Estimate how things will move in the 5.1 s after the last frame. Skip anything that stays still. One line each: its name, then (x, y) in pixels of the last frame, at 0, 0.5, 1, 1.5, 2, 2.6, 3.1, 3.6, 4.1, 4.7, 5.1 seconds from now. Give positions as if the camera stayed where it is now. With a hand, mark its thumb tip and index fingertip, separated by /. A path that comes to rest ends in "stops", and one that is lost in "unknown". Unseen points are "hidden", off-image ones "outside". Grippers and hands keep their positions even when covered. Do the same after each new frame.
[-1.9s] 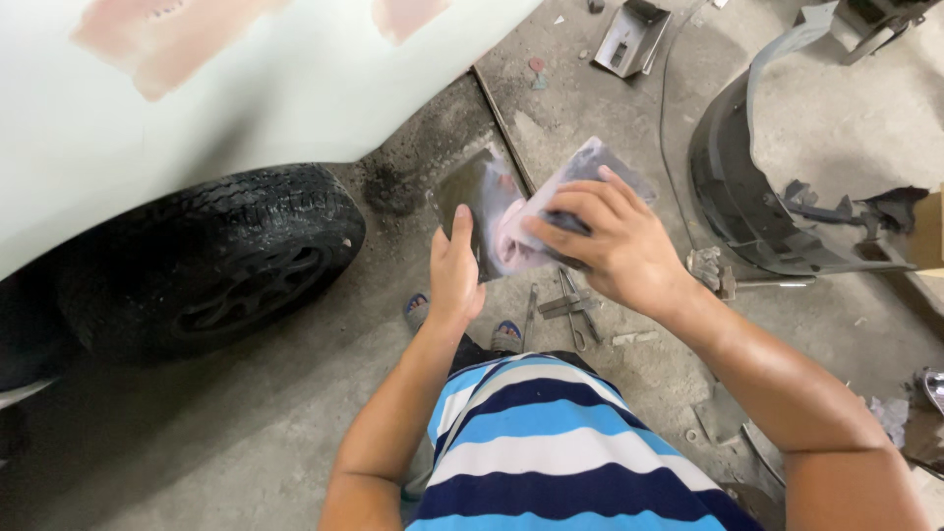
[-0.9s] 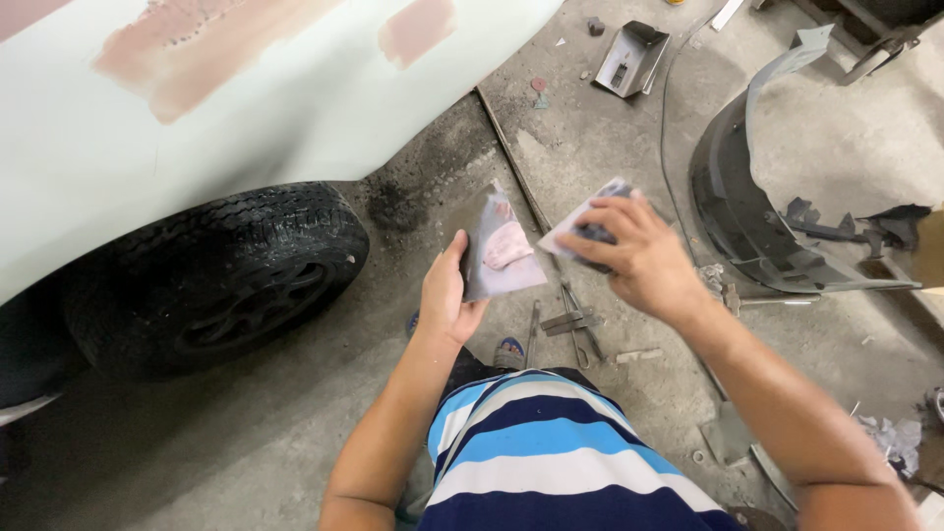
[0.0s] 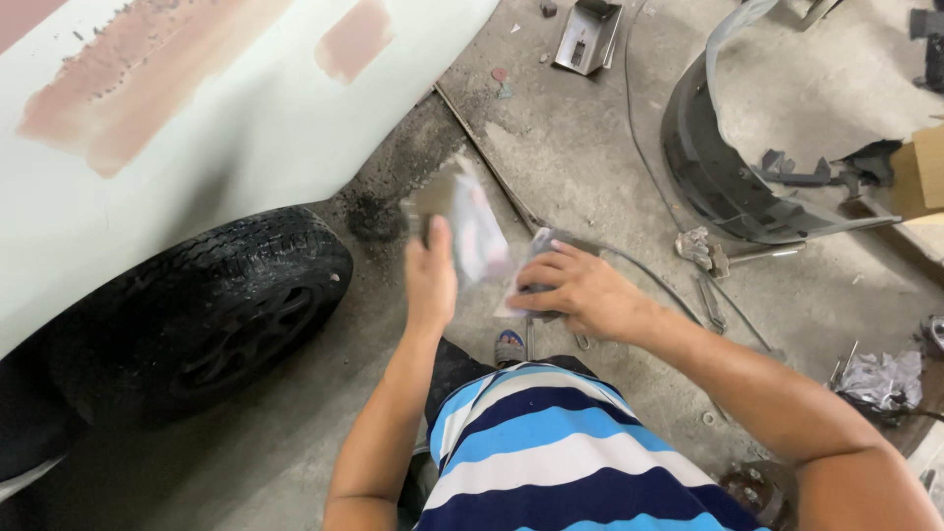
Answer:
metal putty spreader with pink filler blob: (457, 223) (491, 241) (481, 225) (442, 216) (511, 245) (505, 235) (493, 218) (478, 219) (488, 237) (463, 273) (480, 252)
metal putty spreader with pink-smeared edge: (546, 273) (579, 230) (567, 234) (550, 267) (613, 224) (616, 219) (578, 278) (604, 215) (564, 216) (533, 254) (594, 220)
left hand: (437, 221)/(459, 223) (453, 226)/(477, 224) (458, 228)/(484, 229) (427, 222)/(447, 221) (471, 228)/(491, 228) (496, 218)/(501, 228) (518, 264)/(494, 213) (439, 216)/(458, 206) (478, 239)/(462, 280) (479, 234)/(491, 230) (458, 229)/(472, 235)
right hand: (567, 311)/(508, 301) (590, 256)/(540, 242) (576, 283)/(521, 260) (572, 318)/(512, 294) (632, 267)/(582, 240) (590, 266)/(562, 238) (585, 329)/(565, 299) (596, 266)/(572, 235) (564, 282)/(527, 241) (538, 316)/(522, 281) (580, 265)/(550, 233)

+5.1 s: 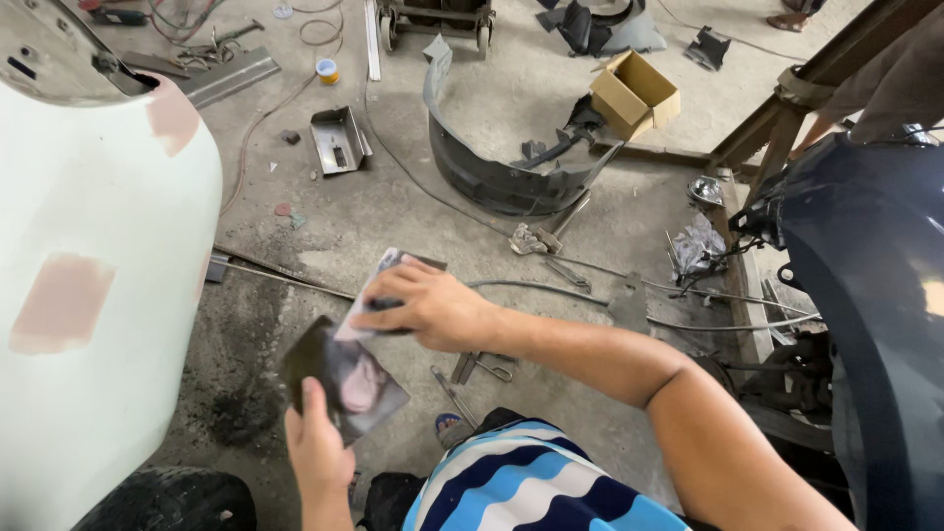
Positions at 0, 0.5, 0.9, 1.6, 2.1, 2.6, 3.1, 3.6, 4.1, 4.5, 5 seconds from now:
metal putty spreader with pink filler blob: (342, 382) (322, 360) (334, 358) (349, 342) (325, 368) (297, 379) (301, 362) (326, 378) (308, 384) (311, 371) (332, 378)
metal putty spreader with pink-smeared edge: (389, 296) (378, 366) (400, 303) (381, 340) (362, 404) (360, 337) (365, 360) (344, 377) (356, 326) (364, 359) (352, 401)
left hand: (305, 384)/(325, 374) (288, 385)/(315, 375) (295, 376)/(312, 354) (340, 358)/(366, 358) (297, 384)/(318, 356) (271, 396)/(288, 365) (295, 377)/(328, 378) (294, 400)/(314, 373) (277, 403)/(291, 375) (305, 387)/(333, 377) (298, 398)/(318, 374)
right hand: (413, 334)/(362, 336) (431, 397)/(367, 405) (432, 319)/(378, 330) (419, 351)/(370, 377) (398, 393)/(343, 417) (406, 356)/(341, 380) (394, 382)/(352, 409) (393, 378)/(328, 401) (393, 354)/(331, 385) (387, 384)/(347, 410) (388, 401)/(329, 423)

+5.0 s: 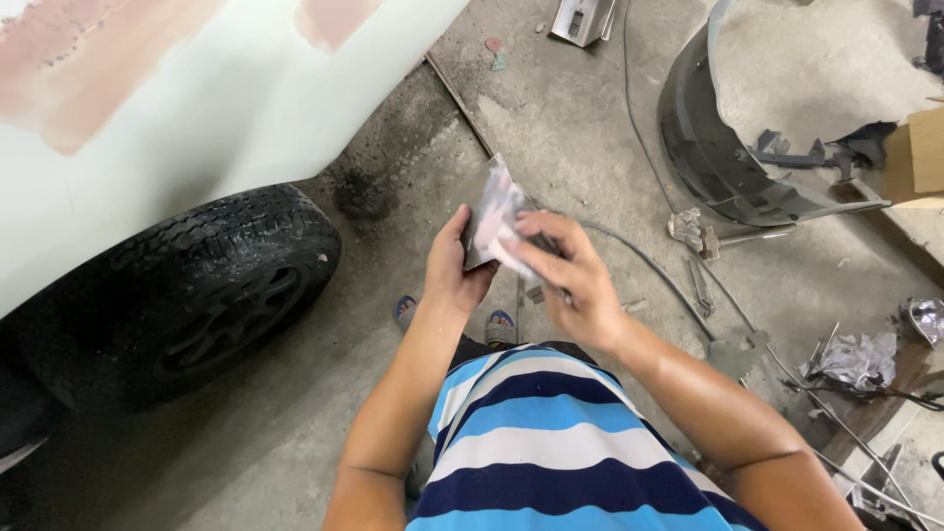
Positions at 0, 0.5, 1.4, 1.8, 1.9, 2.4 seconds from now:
metal putty spreader with pink filler blob: (493, 215) (466, 202) (296, 307) (163, 342) (108, 355) (8, 293)
metal putty spreader with pink-smeared edge: (529, 248) (541, 200) (284, 346) (316, 272) (369, 247) (152, 292)
left hand: (460, 206)/(485, 202) (445, 202)/(462, 197) (262, 310)/(287, 285) (112, 359)/(146, 326) (57, 367)/(94, 332) outside/(9, 284)
right hand: (544, 273)/(511, 246) (575, 256)/(511, 229) (312, 350)/(251, 364) (336, 285)/(301, 239) (376, 249)/(367, 216) (217, 309)/(100, 308)

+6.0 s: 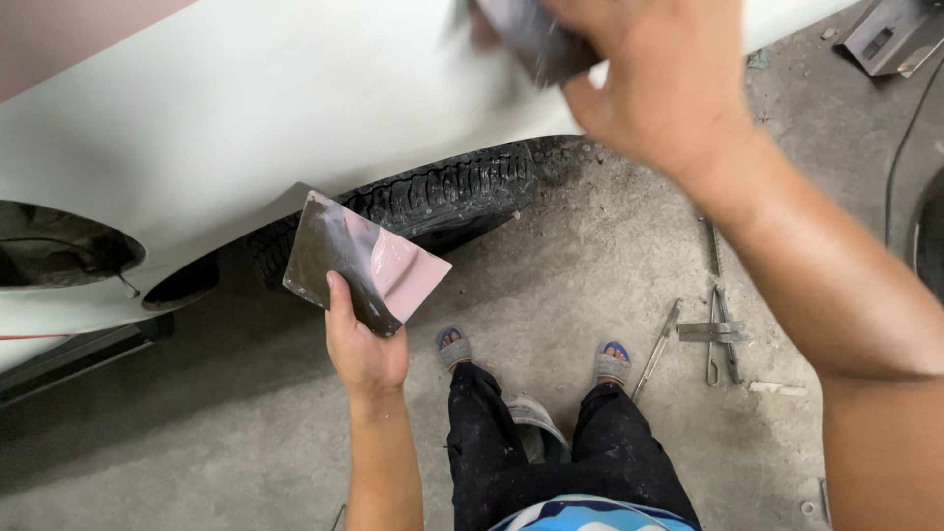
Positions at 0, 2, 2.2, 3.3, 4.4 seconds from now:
metal putty spreader with pink-smeared edge: (540, 27) hidden (544, 12) (521, 20) (532, 52)

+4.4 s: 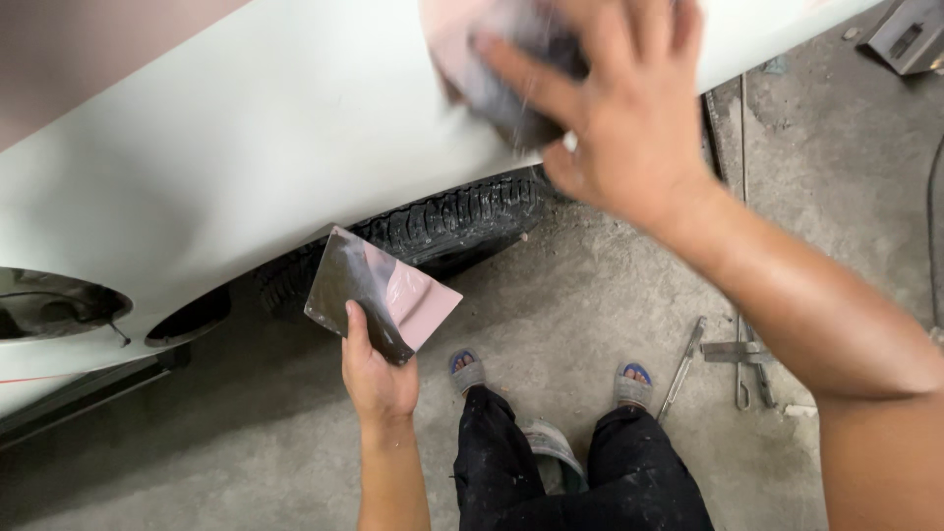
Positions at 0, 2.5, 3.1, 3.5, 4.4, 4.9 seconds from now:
metal putty spreader with pink filler blob: (378, 294) (391, 328) stops
metal putty spreader with pink-smeared edge: (524, 68) (594, 64) (620, 17) outside (604, 11) (581, 31)
left hand: (349, 307)/(364, 276) (357, 343)/(380, 305) stops
right hand: (571, 128)/(505, 52) (599, 132)/(544, 69) unknown

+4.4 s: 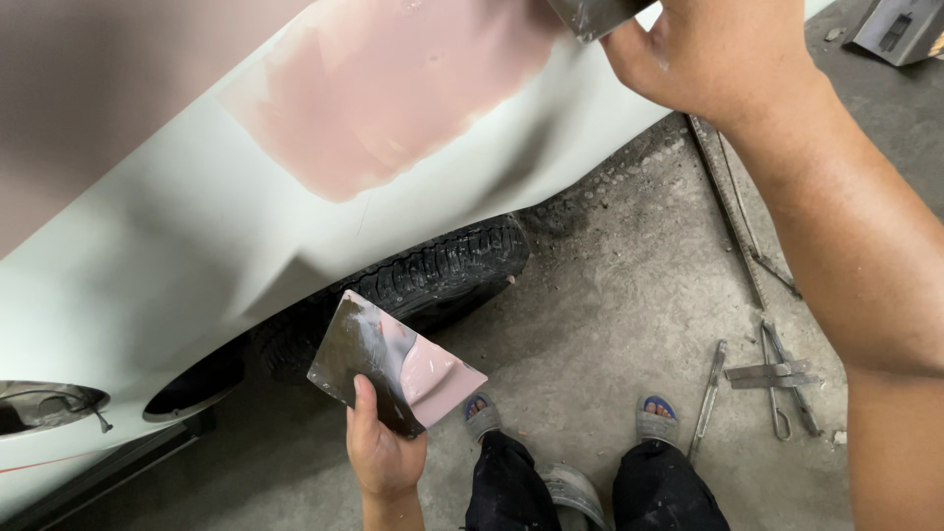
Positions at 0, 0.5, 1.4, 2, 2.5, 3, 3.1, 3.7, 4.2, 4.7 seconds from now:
metal putty spreader with pink filler blob: (391, 364) (393, 364) (395, 364) (395, 361) (394, 357) (402, 356) (403, 355) (405, 357) (402, 359) (376, 325)
metal putty spreader with pink-smeared edge: (548, 60) (528, 81) (549, 111) (560, 128) (583, 78) (608, 23) (614, 42) (627, 8) (571, 32) (602, 170)
left hand: (358, 380)/(375, 342) (359, 380)/(376, 342) (363, 378)/(380, 342) (362, 375)/(380, 338) (363, 370)/(384, 336) (368, 368)/(388, 332) (368, 368)/(387, 332) (371, 370)/(391, 333) (371, 370)/(388, 335) (351, 355)/(351, 312)

